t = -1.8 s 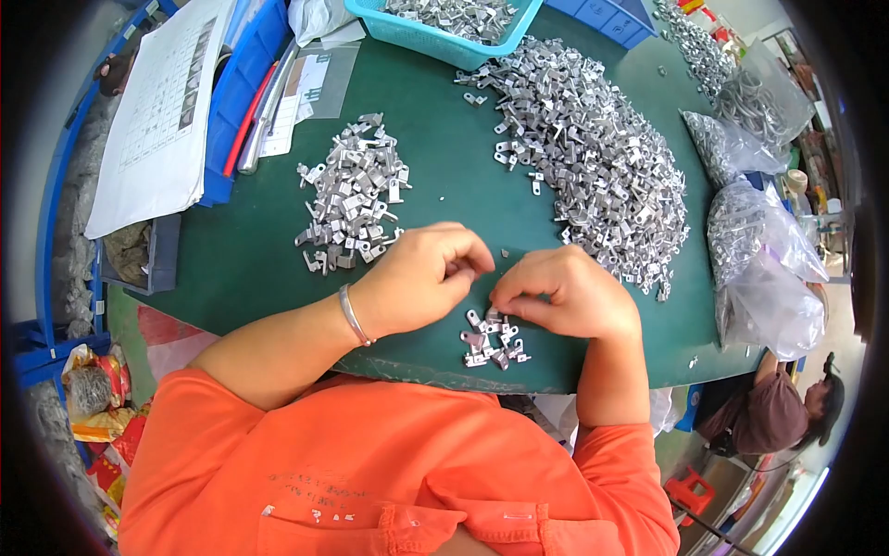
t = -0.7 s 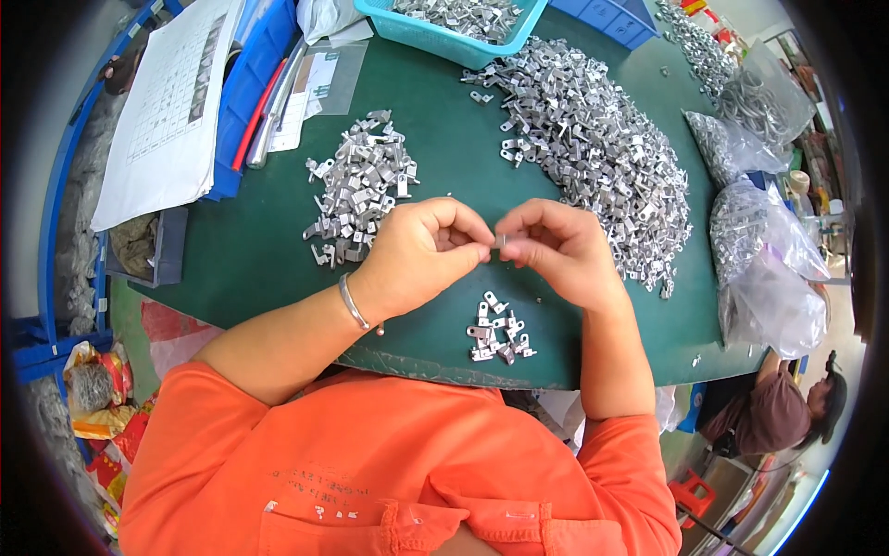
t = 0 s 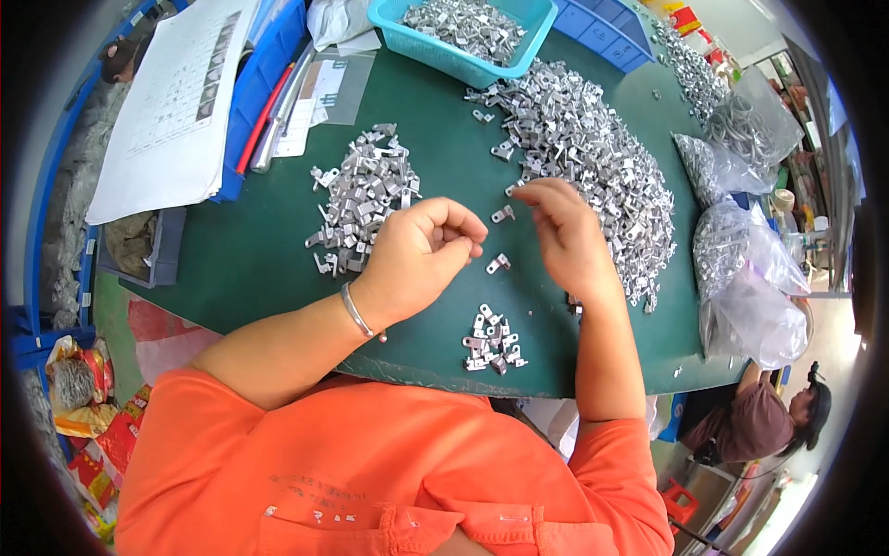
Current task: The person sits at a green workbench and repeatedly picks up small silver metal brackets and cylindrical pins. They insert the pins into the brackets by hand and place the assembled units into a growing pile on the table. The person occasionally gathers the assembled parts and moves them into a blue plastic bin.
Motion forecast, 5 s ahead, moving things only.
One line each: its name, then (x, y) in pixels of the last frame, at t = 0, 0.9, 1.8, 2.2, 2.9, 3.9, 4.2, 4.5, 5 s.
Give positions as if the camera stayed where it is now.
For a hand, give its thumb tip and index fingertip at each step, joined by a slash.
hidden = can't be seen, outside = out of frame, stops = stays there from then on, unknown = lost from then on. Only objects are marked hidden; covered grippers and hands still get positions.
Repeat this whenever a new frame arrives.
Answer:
small silver metal bracket: (515, 188) (493, 249) hidden hidden hidden hidden hidden hidden hidden
small silver metal bracket: hidden (519, 187) (519, 187) (519, 187) (508, 201) (479, 246) (388, 157) hidden hidden
small silver metal bracket: hidden hidden hidden hidden hidden hidden hidden (474, 220) (490, 244)
left hand: (469, 241)/(479, 231) (482, 248)/(483, 236) (484, 258)/(476, 228) (480, 266)/(481, 236) (371, 156)/(378, 142) (452, 231)/(466, 232) (381, 157)/(386, 154) (465, 230)/(463, 197) (474, 241)/(484, 235)
right hand: (542, 212)/(522, 194) (508, 237)/(491, 234) (508, 244)/(508, 231) (504, 248)/(505, 216) (522, 208)/(514, 188) (481, 258)/(478, 236) (517, 162)/(507, 151) (487, 227)/(485, 206) (518, 227)/(489, 228)

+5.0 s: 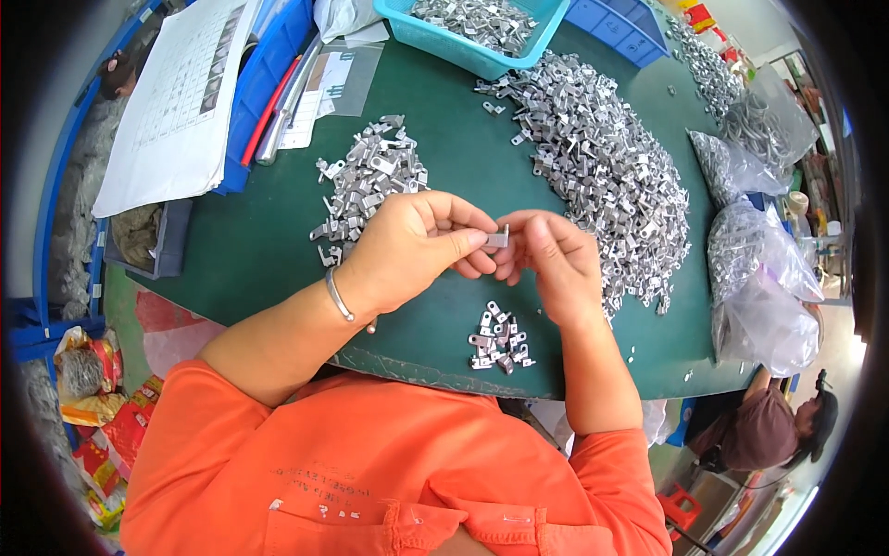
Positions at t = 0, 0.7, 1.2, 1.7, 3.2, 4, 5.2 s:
small silver metal bracket: hidden hidden hidden hidden (540, 197) (518, 267) hidden
small silver metal bracket: hidden hidden hidden (525, 170) (525, 170) (525, 170) (505, 233)
left hand: (481, 236)/(492, 230) (398, 162)/(407, 148) (460, 216)/(468, 188) (483, 238)/(487, 225) (425, 238)/(428, 231) (492, 277)/(503, 246) (477, 267)/(480, 236)
right hand: (527, 222)/(497, 223) (535, 157)/(533, 158) (536, 193)/(527, 181) (515, 235)/(522, 188) (517, 259)/(527, 233) (515, 272)/(537, 263) (519, 245)/(520, 233)

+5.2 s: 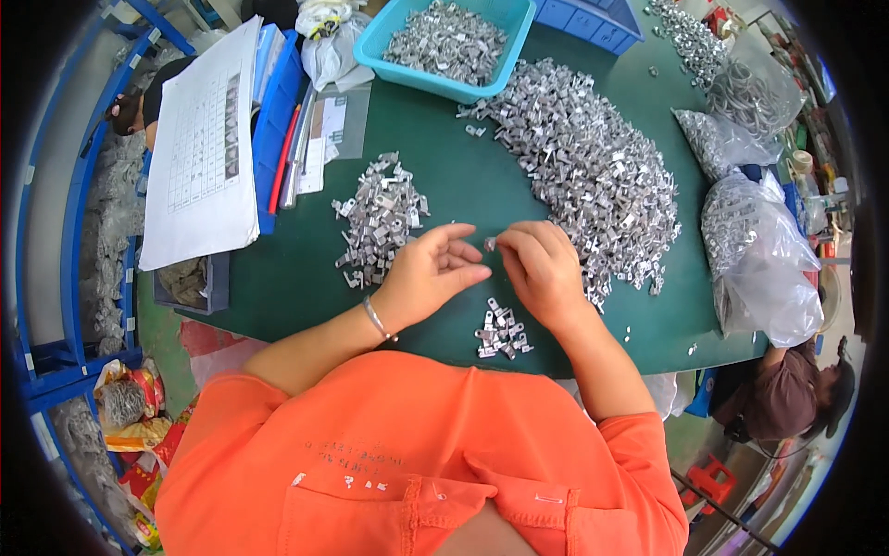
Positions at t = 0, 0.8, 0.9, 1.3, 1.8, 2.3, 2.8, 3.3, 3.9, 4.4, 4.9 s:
small silver metal bracket: (490, 243) (492, 291) hidden hidden hidden hidden hidden hidden hidden hidden hidden
small silver metal bracket: hidden hidden hidden hidden hidden hidden hidden (553, 259) (523, 289) stops
left hand: (473, 272)/(475, 245) (462, 298)/(470, 298) (414, 240)/(422, 236) (456, 243)/(464, 235) (515, 295)/(521, 285) (381, 214)/(387, 205) (498, 269)/(510, 264) (518, 272)/(525, 250) (516, 288)/(522, 278) (502, 265)/(510, 288) (505, 267)/(509, 291)
right hand: (507, 249)/(505, 240) (550, 310)/(548, 300) (576, 293)/(573, 279) (576, 274)/(576, 266) (535, 305)/(533, 293) (572, 229)/(579, 225) (576, 242)/(581, 229) (572, 250)/(563, 249) (535, 298)/(540, 293) (533, 293)/(522, 283) (524, 301)/(521, 285)

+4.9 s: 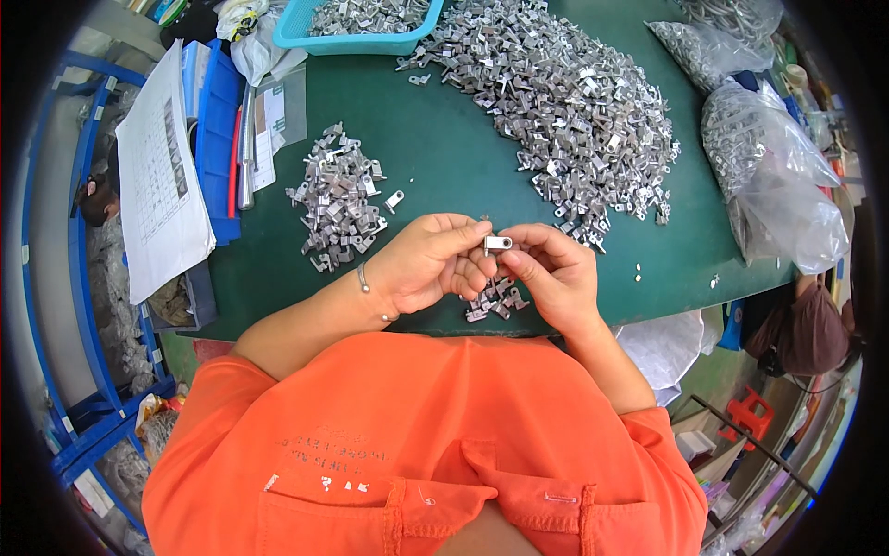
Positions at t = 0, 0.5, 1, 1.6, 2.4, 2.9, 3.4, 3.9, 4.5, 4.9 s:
small silver metal bracket: (497, 243) (505, 250) (463, 217) hidden hidden hidden hidden hidden hidden hidden
small silver metal bracket: hidden hidden hidden hidden hidden (532, 188) (509, 232) hidden hidden hidden
small silver metal bracket: hidden hidden hidden hidden hidden (511, 198) (511, 198) (497, 192) (492, 256) (483, 270)
left hand: (480, 219)/(489, 244) (492, 239)/(496, 234) (444, 223)/(447, 219) (465, 215)/(471, 201) (480, 285)/(483, 278) (478, 254)/(487, 235) (491, 225)/(501, 220) (368, 189)/(370, 180) (478, 250)/(482, 246) (469, 276)/(476, 271)
right hand: (507, 253)/(500, 235) (518, 251)/(515, 238) (535, 239)/(536, 231) (553, 188)/(557, 184) (507, 282)/(503, 274) (543, 189)/(539, 191) (514, 238)/(511, 230) (510, 192)/(494, 188) (505, 248)/(510, 235) (532, 187)/(539, 180)

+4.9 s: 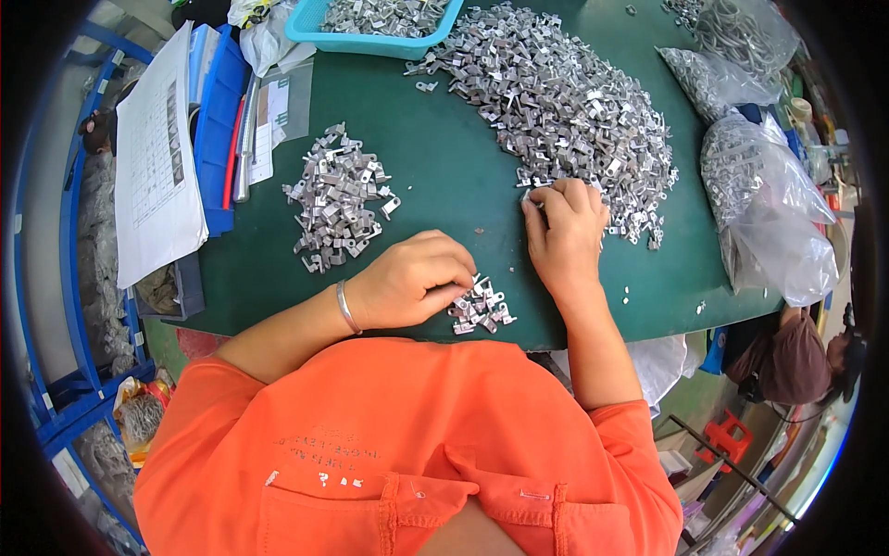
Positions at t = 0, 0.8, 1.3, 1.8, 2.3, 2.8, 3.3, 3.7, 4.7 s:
small silver metal bracket: hidden hidden (519, 236) (536, 252) (483, 257) hidden hidden hidden hidden
small silver metal bracket: hidden hidden hidden hidden hidden (518, 200) (509, 234) hidden hidden
left hand: (459, 287)/(466, 284) (465, 255)/(463, 248) (490, 249)/(499, 226) (354, 179)/(352, 167) (472, 273)/(473, 261) (485, 249)/(497, 231) (472, 257)/(474, 245) (339, 172)/(342, 166) (475, 233)/(479, 225)
right hand: (528, 203)/(535, 197) (537, 236)/(530, 220) (524, 243)/(546, 214) (531, 255)/(542, 235) (524, 243)/(517, 226) (535, 201)/(529, 198) (521, 243)/(519, 238) (552, 168)/(546, 154) (502, 240)/(501, 229)

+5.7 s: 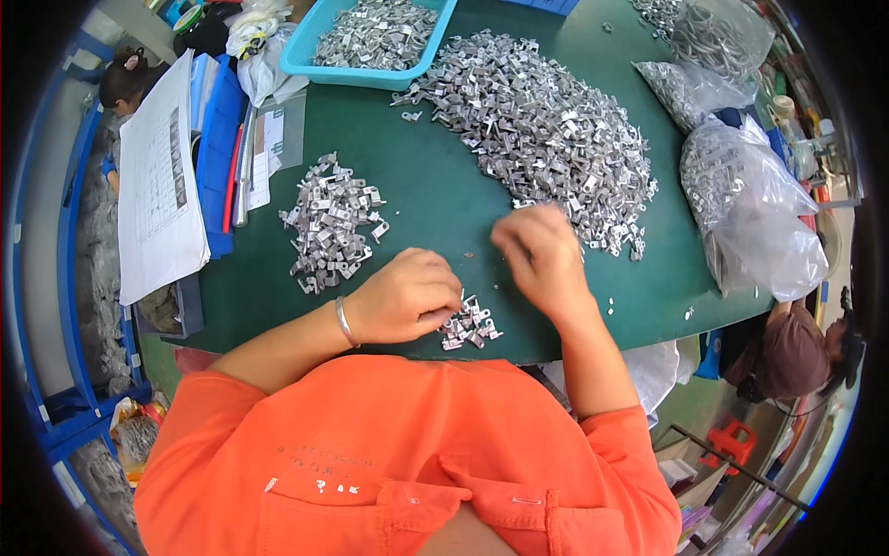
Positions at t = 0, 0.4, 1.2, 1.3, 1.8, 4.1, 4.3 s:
small silver metal bracket: hidden (501, 209) (437, 262) (417, 243) hidden hidden hidden
left hand: (447, 310)/(450, 306) (455, 283)/(460, 265) (439, 272)/(435, 258) (409, 245)/(404, 237) (374, 208)/(374, 195) (444, 302)/(447, 298) (447, 301)/(449, 299)
right hand: (505, 231)/(508, 229) (515, 206)/(514, 210) (470, 259)/(464, 252) (510, 216)/(499, 206) (511, 209)/(511, 199) (468, 313)/(461, 308) (531, 172)/(535, 169)

